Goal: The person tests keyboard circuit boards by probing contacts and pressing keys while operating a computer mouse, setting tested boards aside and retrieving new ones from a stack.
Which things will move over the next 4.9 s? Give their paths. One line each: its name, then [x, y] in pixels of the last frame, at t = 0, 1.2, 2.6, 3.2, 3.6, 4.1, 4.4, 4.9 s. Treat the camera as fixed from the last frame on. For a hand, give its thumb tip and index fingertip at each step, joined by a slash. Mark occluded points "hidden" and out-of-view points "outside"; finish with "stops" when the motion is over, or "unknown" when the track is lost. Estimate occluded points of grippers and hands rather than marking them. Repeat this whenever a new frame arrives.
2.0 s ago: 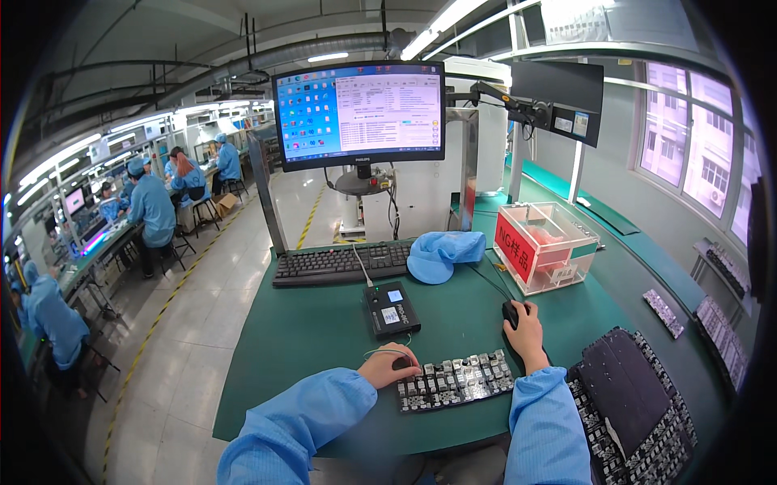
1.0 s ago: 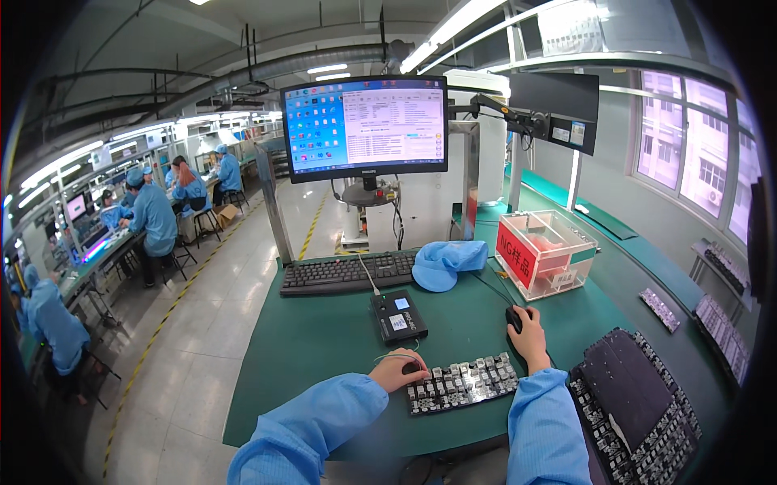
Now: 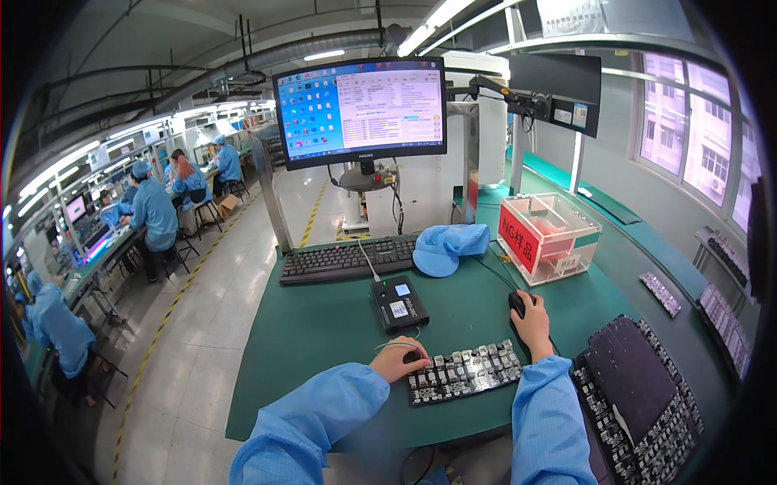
right hand: [513, 314]/[520, 292] [505, 317]/[508, 295] stops

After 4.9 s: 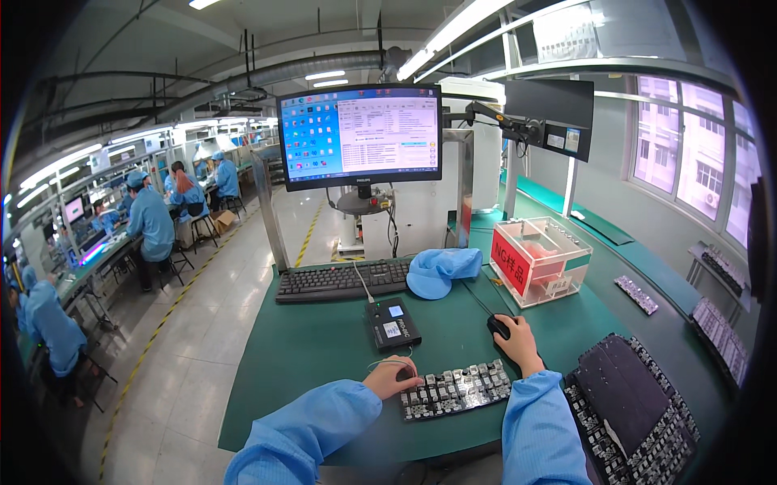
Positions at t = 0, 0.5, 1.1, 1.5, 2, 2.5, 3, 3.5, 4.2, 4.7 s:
small black test probe with wire: [404, 375] [405, 375] [404, 375] [404, 375] [403, 374] [404, 377] [402, 373] [424, 370] [427, 372] [430, 377]
left hand: [422, 382]/[413, 378] [421, 383]/[412, 379] [421, 382]/[410, 379] [420, 383]/[407, 379] [421, 383]/[407, 379] [421, 383]/[407, 381] [418, 380]/[411, 377] [441, 374]/[428, 373] [443, 376]/[428, 373] [446, 382]/[431, 377]

